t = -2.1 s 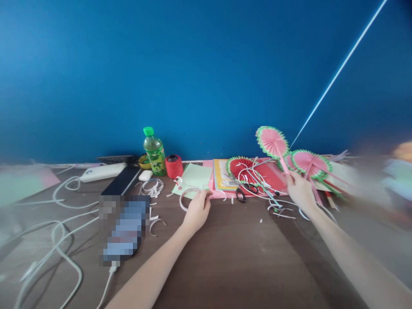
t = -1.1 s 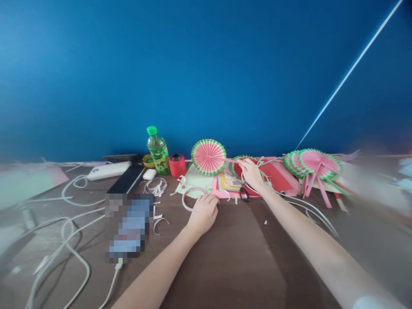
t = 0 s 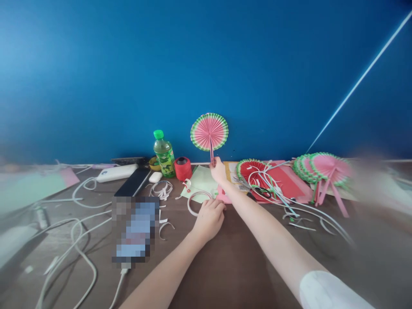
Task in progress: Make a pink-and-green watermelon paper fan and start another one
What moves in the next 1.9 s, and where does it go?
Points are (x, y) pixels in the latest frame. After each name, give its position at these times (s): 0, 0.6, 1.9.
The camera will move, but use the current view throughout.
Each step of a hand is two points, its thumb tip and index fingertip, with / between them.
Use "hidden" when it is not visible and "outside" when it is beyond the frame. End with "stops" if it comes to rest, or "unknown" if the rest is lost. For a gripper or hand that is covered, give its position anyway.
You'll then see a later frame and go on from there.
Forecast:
pink-and-green paper fan: (210, 133) (209, 134) (201, 137)

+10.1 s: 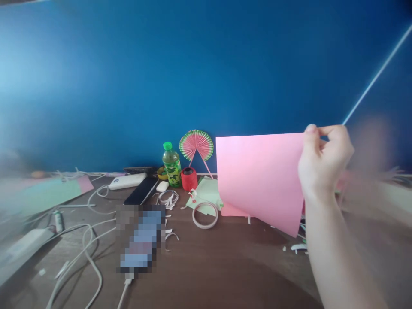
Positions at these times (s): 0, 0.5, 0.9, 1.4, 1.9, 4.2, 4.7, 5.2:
pink paper sheet: (261, 176) (288, 174) (296, 186) (291, 191) (298, 189) (282, 221) (274, 229) outside
white paper strip scraps: (170, 234) (170, 234) (170, 234) (170, 234) (170, 234) (170, 234) (180, 233) hidden
right hand: (313, 128)/(314, 140) (408, 108)/(390, 126) outside/(400, 148) outside/(392, 155) outside/(406, 155) (346, 162)/(333, 164) (341, 175)/(333, 178) outside

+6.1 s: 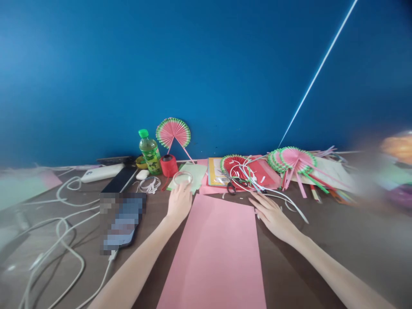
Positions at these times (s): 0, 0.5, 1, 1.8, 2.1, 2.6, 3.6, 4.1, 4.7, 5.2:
pink paper sheet: (218, 253) (218, 253) (218, 253) (218, 253) (218, 253) (218, 253) (212, 253) (215, 255) (208, 258) (203, 243)
white and green paper scraps: (259, 215) (309, 252) hidden hidden hidden hidden hidden hidden hidden hidden
left hand: (191, 194)/(193, 187) (197, 206)/(201, 196) (199, 205)/(204, 196) (200, 206)/(209, 198) (202, 207)/(210, 198) (202, 207)/(209, 199) (206, 206)/(210, 196) (205, 212)/(204, 202) (188, 217)/(191, 210) (187, 194)/(189, 192)
right hand: (257, 209)/(248, 200) (305, 251)/(290, 233) unknown

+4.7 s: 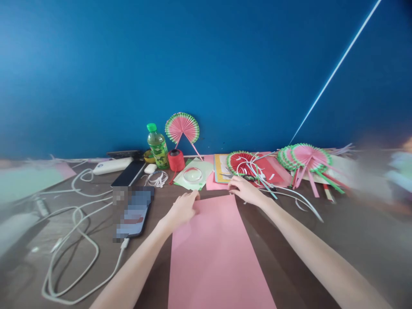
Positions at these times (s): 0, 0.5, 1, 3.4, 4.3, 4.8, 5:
pink paper sheet: (216, 251) (212, 236) (213, 236) (217, 229) (216, 246) (216, 242) (220, 211)
left hand: (195, 210)/(198, 204) (193, 188)/(195, 186) (199, 186)/(202, 184) (195, 208)/(198, 211) (192, 210)/(196, 213) (199, 211)/(205, 203) (194, 190)/(198, 195)
right hand: (230, 189)/(229, 193) (276, 216)/(276, 218) (293, 208)/(290, 209) (328, 243)/(314, 236) (248, 253)/(239, 252) unknown

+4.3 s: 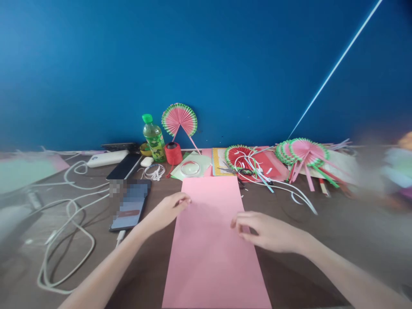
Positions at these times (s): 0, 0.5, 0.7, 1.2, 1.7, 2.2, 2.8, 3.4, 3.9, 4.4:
pink paper sheet: (212, 238) (213, 234) (217, 204) (219, 202) (218, 174) stops
left hand: (188, 204)/(193, 206) (196, 204)/(202, 197) (191, 183)/(195, 188) (193, 194)/(189, 185) (194, 161)/(192, 160) (189, 157)/(189, 155) stops

